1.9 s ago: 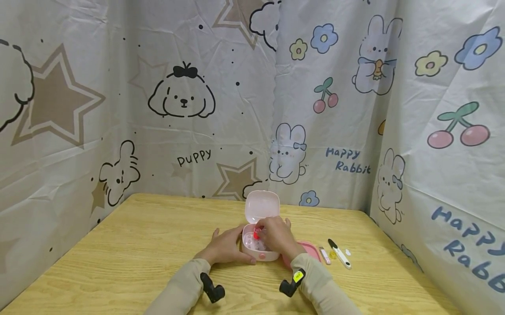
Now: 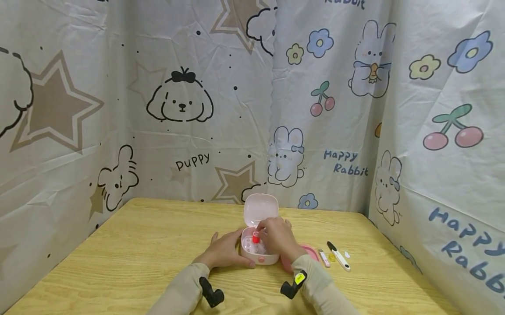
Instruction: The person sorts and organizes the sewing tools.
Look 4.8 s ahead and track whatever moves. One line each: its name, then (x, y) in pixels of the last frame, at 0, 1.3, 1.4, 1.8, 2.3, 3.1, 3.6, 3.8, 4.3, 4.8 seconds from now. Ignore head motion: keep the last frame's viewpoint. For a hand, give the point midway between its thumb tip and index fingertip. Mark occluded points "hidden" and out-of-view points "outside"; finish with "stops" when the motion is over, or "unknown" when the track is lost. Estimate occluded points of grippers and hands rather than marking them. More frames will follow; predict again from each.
right hand: (258, 231) (280, 217) (280, 217) (282, 222) (282, 226) (281, 232) (281, 232) (281, 232) (282, 232) (283, 228)

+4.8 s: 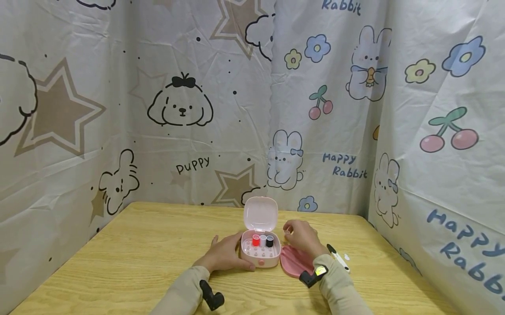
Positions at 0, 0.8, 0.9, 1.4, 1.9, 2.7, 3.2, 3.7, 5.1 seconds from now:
orange thread spool: (286, 235) (287, 232) (287, 231) (280, 229) (270, 231) (256, 232) (251, 235) (250, 237) (249, 239)
right hand: (283, 230) (284, 226) (283, 226) (277, 225) (266, 226) (253, 228) (248, 232) stops

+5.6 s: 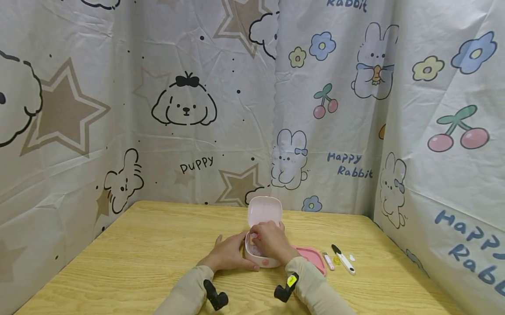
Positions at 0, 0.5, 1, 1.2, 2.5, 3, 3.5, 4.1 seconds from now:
right hand: (251, 235) (251, 235) (251, 236) (252, 236) (271, 229) (282, 230) (290, 235) (294, 246)

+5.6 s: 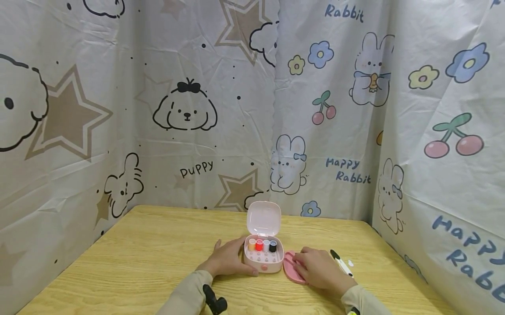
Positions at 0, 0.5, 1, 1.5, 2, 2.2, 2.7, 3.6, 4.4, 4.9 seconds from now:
pink divided tray: (295, 269) (295, 267) (296, 266) (296, 263) (296, 259) (296, 256) (294, 253) (284, 248) (269, 249) (264, 249)
right hand: (292, 262) (292, 259) (294, 259) (294, 254) (295, 251) (294, 249) (292, 246) (282, 243) (268, 243) (264, 244)

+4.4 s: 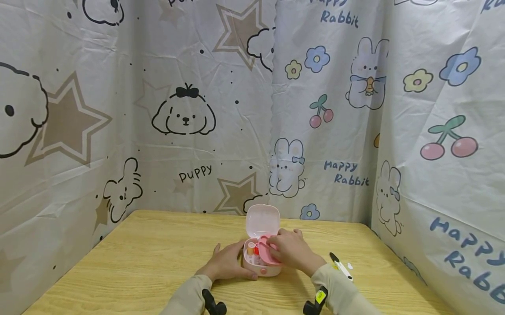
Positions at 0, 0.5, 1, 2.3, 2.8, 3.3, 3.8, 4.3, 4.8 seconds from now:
pink divided tray: (267, 252) (263, 252) (259, 251) (255, 252) stops
right hand: (267, 246) (263, 247) (259, 246) (254, 246) stops

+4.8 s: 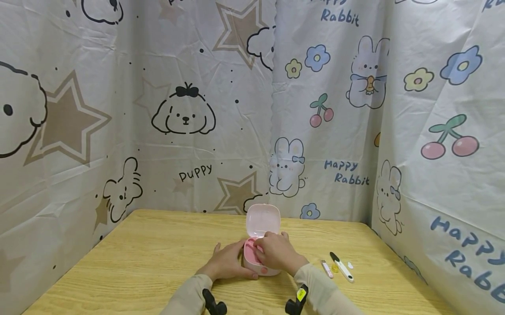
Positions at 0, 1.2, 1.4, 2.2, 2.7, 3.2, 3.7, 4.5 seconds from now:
right hand: (254, 247) (265, 239) (271, 237) (288, 237) (300, 240) (309, 246) (314, 252) (317, 259)

